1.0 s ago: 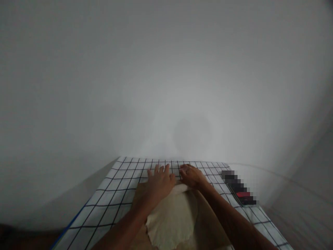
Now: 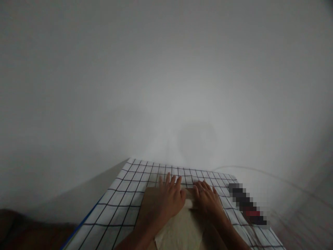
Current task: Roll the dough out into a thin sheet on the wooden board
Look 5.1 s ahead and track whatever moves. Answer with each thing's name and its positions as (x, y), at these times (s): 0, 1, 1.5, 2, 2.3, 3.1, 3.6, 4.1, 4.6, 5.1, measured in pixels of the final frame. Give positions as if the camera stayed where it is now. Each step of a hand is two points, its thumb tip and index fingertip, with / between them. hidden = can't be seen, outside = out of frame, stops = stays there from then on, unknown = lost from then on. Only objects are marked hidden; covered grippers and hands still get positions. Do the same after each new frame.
wooden rolling pin: (189, 203) (188, 195) (193, 203) (197, 241) outside (189, 205) (189, 205) (197, 226) (190, 204) (191, 207)
left hand: (183, 190)/(182, 178) (181, 180)/(179, 173) (185, 191)/(183, 179) (187, 224)/(190, 203) outside/(192, 230) (185, 203)/(183, 189) (183, 201)/(183, 189) (191, 236)/(197, 213) (185, 203)/(184, 188) (187, 206)/(187, 191)
right hand: (198, 193)/(193, 187) (194, 181)/(189, 170) (200, 191)/(194, 179) (210, 238)/(200, 214) outside/(203, 234) (193, 184)/(188, 178) (191, 184)/(187, 182) (208, 221)/(201, 201) (192, 182)/(188, 180) (196, 194)/(193, 187)

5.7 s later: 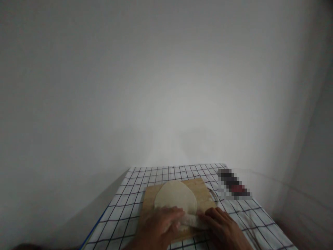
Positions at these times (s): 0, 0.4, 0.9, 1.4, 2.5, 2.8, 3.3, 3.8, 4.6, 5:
wooden rolling pin: (189, 220) (212, 170) (198, 162) (200, 164) (182, 186) (185, 197) (184, 191) (185, 194) (186, 197) (183, 190)
sheet of dough: (176, 201) (176, 210) (173, 209) (174, 208) (168, 197) stops
left hand: (176, 219)/(183, 208) (185, 186)/(191, 187) (189, 200)/(186, 189) (183, 180)/(177, 183) (171, 184)/(175, 190) (179, 184)/(181, 178) (177, 179)/(178, 176) (177, 182)/(177, 176) (176, 192)/(182, 187) (174, 179)/(178, 175)
right hand: (210, 229)/(199, 219) (222, 187)/(218, 178) (204, 173)/(202, 169) (206, 172)/(204, 169) (193, 186)/(197, 191) (191, 185)/(193, 191) (188, 178)/(188, 180) (190, 180)/(188, 175) (192, 184)/(190, 179) (189, 173)/(189, 174)

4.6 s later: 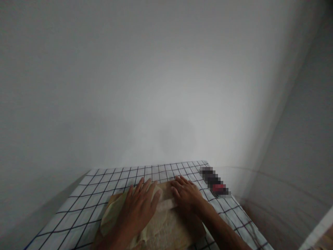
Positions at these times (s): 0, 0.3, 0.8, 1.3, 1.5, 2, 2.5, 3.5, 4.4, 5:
wooden rolling pin: (163, 206) (161, 196) (161, 193) (163, 202) (166, 203) (160, 205) (139, 204) (147, 209) (147, 234) (148, 214)
left hand: (152, 200)/(160, 193) (151, 184)/(156, 178) (153, 176)/(153, 175) (156, 188)/(155, 179) (157, 193)/(157, 183) (148, 198)/(153, 193) (128, 197)/(132, 184) (137, 205)/(142, 190) (130, 230)/(140, 207) (138, 211)/(142, 194)
right hand: (172, 189)/(170, 183) (169, 175)/(169, 175) (170, 169)/(170, 173) unknown

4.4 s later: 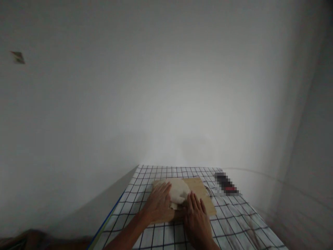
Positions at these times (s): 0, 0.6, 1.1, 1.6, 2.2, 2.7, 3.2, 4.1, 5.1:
wooden rolling pin: (178, 200) (177, 192) (176, 185) (177, 191) (178, 193) (194, 169) (196, 167) (196, 164) (193, 167)
sheet of dough: (174, 192) (174, 192) (174, 192) (174, 192) (174, 192) (176, 191) (180, 191) (185, 191) (178, 191)
left hand: (169, 196)/(173, 186) (172, 188)/(173, 180) (172, 175)/(170, 171) (173, 185)/(172, 175) (162, 183)/(165, 183) (176, 176)/(174, 177) (177, 173)/(176, 177) (185, 191)/(188, 180) (184, 204)/(188, 190)
right hand: (186, 207)/(187, 194) (186, 188)/(186, 182) (182, 174)/(180, 172) (182, 187)/(181, 179) (192, 194)/(190, 192) (201, 176)/(200, 175) (203, 175)/(201, 175) (203, 172)/(202, 173) (200, 174)/(200, 174)

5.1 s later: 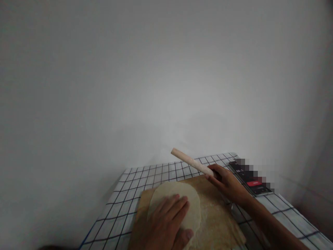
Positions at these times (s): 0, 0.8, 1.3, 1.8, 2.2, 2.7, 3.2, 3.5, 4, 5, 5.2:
wooden rolling pin: (195, 164) (192, 187) (193, 196) (193, 203) (193, 198) (192, 191) (193, 198) (192, 193) (192, 195) (192, 208) (194, 212)
sheet of dough: (174, 210) (175, 224) stops
left hand: (187, 233)/(191, 205) (175, 193)/(180, 187) (179, 189)/(182, 177) (180, 197)/(185, 183) (181, 189)/(183, 177) (181, 180)/(180, 171) (181, 189)/(183, 176) (181, 184)/(182, 173) (181, 186)/(183, 174) (182, 199)/(180, 184) (182, 202)/(184, 186)
right hand: (208, 176)/(207, 173) (210, 194)/(205, 190) (204, 181)/(203, 184) (206, 192)/(200, 183) (204, 184)/(200, 178) (199, 177)/(196, 174) (206, 189)/(202, 181) (203, 181)/(199, 176) (204, 182)/(200, 176) (200, 186)/(196, 179) (203, 188)/(198, 181)

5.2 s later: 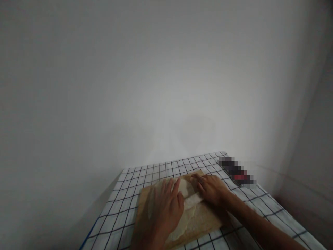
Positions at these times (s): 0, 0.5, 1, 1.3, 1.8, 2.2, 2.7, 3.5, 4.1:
wooden rolling pin: (189, 202) (194, 207) (196, 212) (192, 199) (192, 197) (195, 203) (197, 212) (187, 193) (194, 202)
left hand: (179, 194)/(180, 180) (184, 202)/(186, 185) (185, 210)/(188, 191) (182, 191)/(182, 178) (182, 192)/(182, 178) (185, 197)/(186, 181) (189, 216)/(192, 193) (180, 194)/(181, 180) (191, 213)/(193, 190)
right hand: (197, 182)/(193, 176) (206, 193)/(200, 185) (209, 203)/(203, 189) (198, 180)/(195, 175) (193, 180)/(191, 173) (200, 188)/(196, 179) (208, 205)/(203, 189) (190, 176)/(185, 170) (204, 191)/(198, 181)

